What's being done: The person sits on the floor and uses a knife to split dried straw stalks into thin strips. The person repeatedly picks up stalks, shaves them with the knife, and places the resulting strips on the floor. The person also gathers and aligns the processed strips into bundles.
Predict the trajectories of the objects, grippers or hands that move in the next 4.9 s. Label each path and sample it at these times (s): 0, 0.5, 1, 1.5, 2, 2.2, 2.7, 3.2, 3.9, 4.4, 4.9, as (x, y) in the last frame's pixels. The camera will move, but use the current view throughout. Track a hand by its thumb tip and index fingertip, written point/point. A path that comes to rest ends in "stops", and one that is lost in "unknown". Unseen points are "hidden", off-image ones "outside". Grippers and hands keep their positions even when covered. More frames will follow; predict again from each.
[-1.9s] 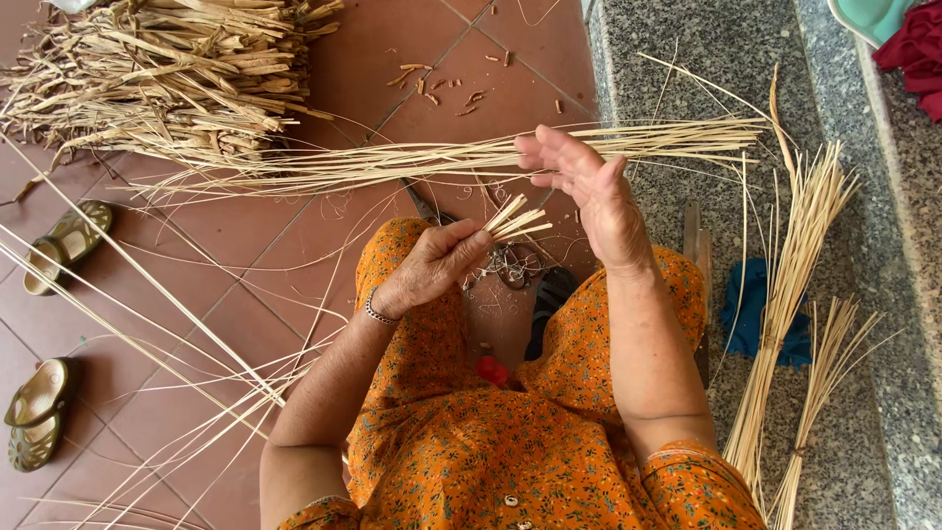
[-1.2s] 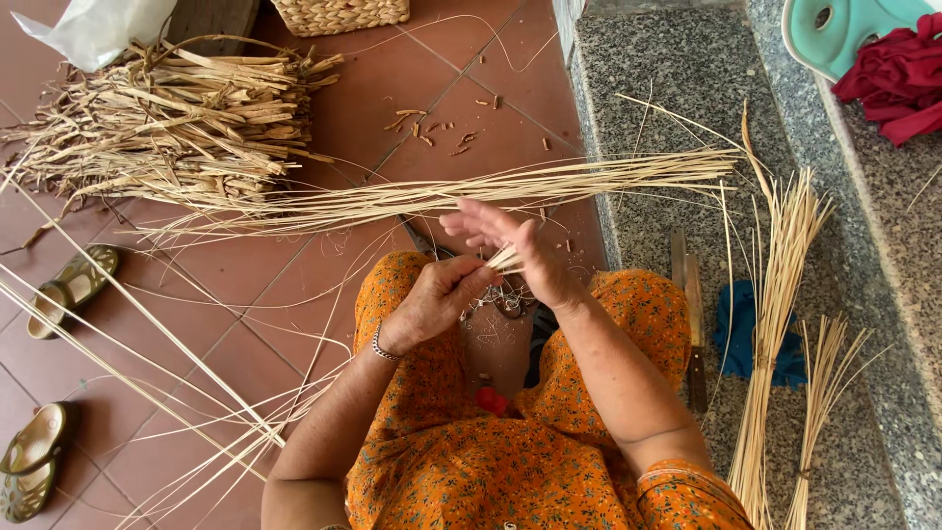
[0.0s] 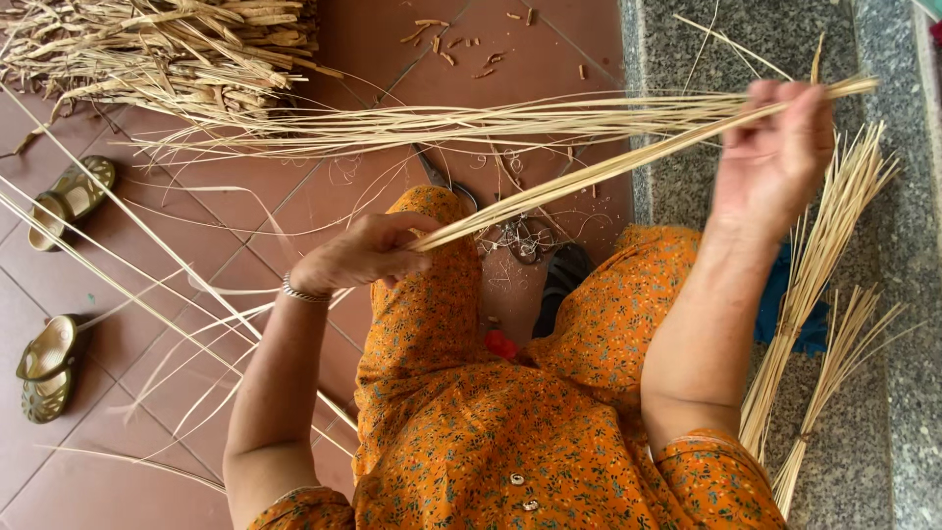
loose bunch of long thin straw strips: (574, 180) (632, 220) (592, 212) (619, 150) (637, 110) (638, 72) (522, 2) (537, 136) (545, 197) (556, 203) hidden
small tied bundle of straw strips: (817, 405) (817, 405) (817, 405) (763, 449) outside outside (800, 99) (656, 164) (658, 181) (601, 192) (660, 170)
left hand: (429, 264)/(440, 233) (393, 246)/(399, 240) (421, 217)/(431, 203) (442, 207)/(450, 197) (465, 187)/(473, 181) (465, 175)/(472, 167) (328, 153)/(333, 130) (347, 241)/(355, 222) (377, 251)/(384, 238) (383, 253)/(390, 236) (392, 171)/(399, 144)
right hand: (811, 94)/(788, 99) (924, 211)/(904, 201) (847, 290)/(806, 271) (745, 426)/(770, 424) outside outside (759, 54)/(746, 11) (646, 146)/(630, 109) (633, 169)/(613, 146) (635, 174)/(616, 158) (618, 160)/(589, 157)

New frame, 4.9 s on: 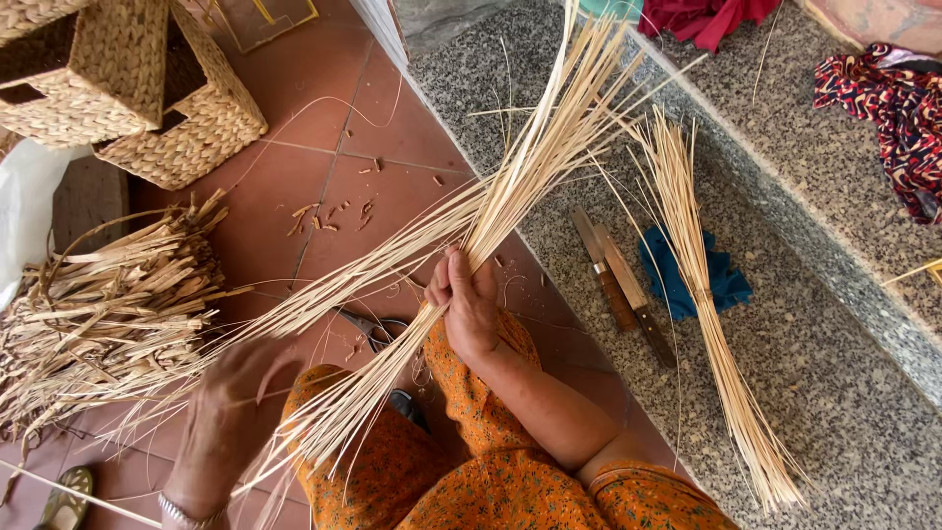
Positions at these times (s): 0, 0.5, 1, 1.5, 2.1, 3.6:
small tied bundle of straw strips: (464, 265) (414, 271) (439, 221) (419, 271) (434, 291) (274, 310)
left hand: (296, 366)/(296, 341) (511, 199)/(452, 92) (458, 191)/(467, 212) (450, 237)/(451, 269) (467, 269)/(480, 280) (408, 307)/(402, 289)
right hand: (461, 256)/(442, 264) (387, 287)/(396, 259) (538, 173)/(533, 170) (613, 116)/(591, 138) (642, 109)/(560, 61) (479, 233)/(494, 239)

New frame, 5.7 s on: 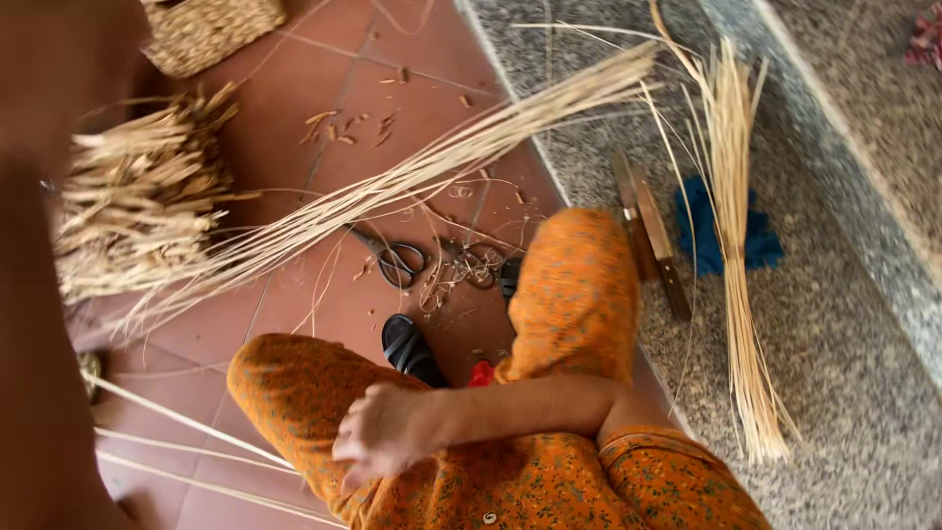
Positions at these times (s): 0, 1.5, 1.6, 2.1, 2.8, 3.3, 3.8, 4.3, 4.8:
small tied bundle of straw strips: hidden (393, 229) (390, 238) (321, 318) (331, 306) (324, 305) (294, 270) (364, 292) (401, 329)
black scissors: (389, 255) (389, 255) (389, 255) (389, 255) (389, 255) (437, 293) (612, 280) (654, 304) (598, 294)
right hand: (347, 491)/(350, 446) (614, 277)/(609, 274) (574, 282)/(570, 284) (449, 323)/(444, 316) (446, 323)/(442, 304) (450, 312)/(446, 293) (598, 322)/(595, 287) (645, 334)/(628, 310) (599, 322)/(588, 304)

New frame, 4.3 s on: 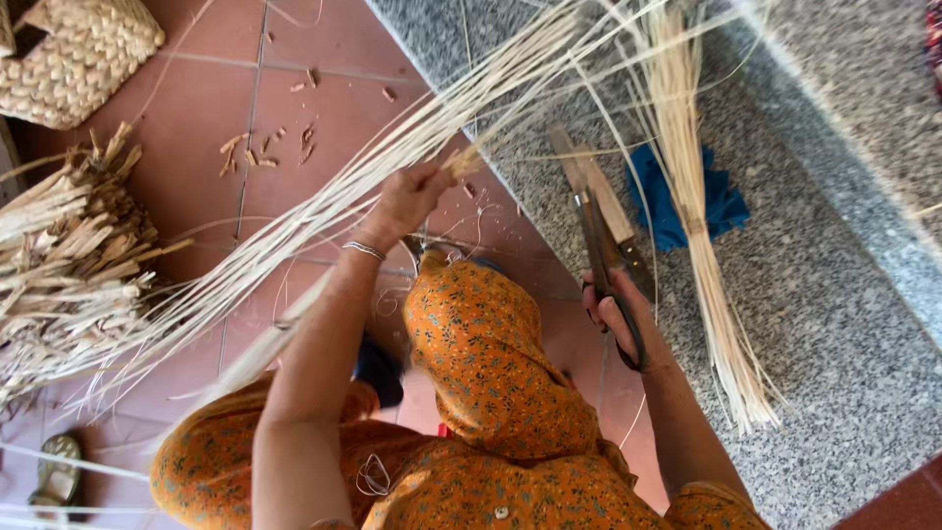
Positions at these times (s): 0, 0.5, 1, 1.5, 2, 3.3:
small tied bundle of straw strips: (294, 321) (355, 341) (354, 337) (351, 352) (356, 350) (355, 366)
black scissors: (601, 272) (533, 251) (521, 245) (522, 244) (520, 242) (540, 277)
left hand: (452, 173)/(455, 186) (484, 233)/(491, 239) (481, 239)/(487, 243) (482, 249)/(489, 246) (493, 260)/(502, 262) (500, 271)/(508, 261)
right hand: (604, 299)/(586, 272) (557, 292)/(547, 270) (540, 289)/(535, 266) (547, 296)/(536, 276) (537, 294)/(532, 272) (525, 301)/(536, 291)

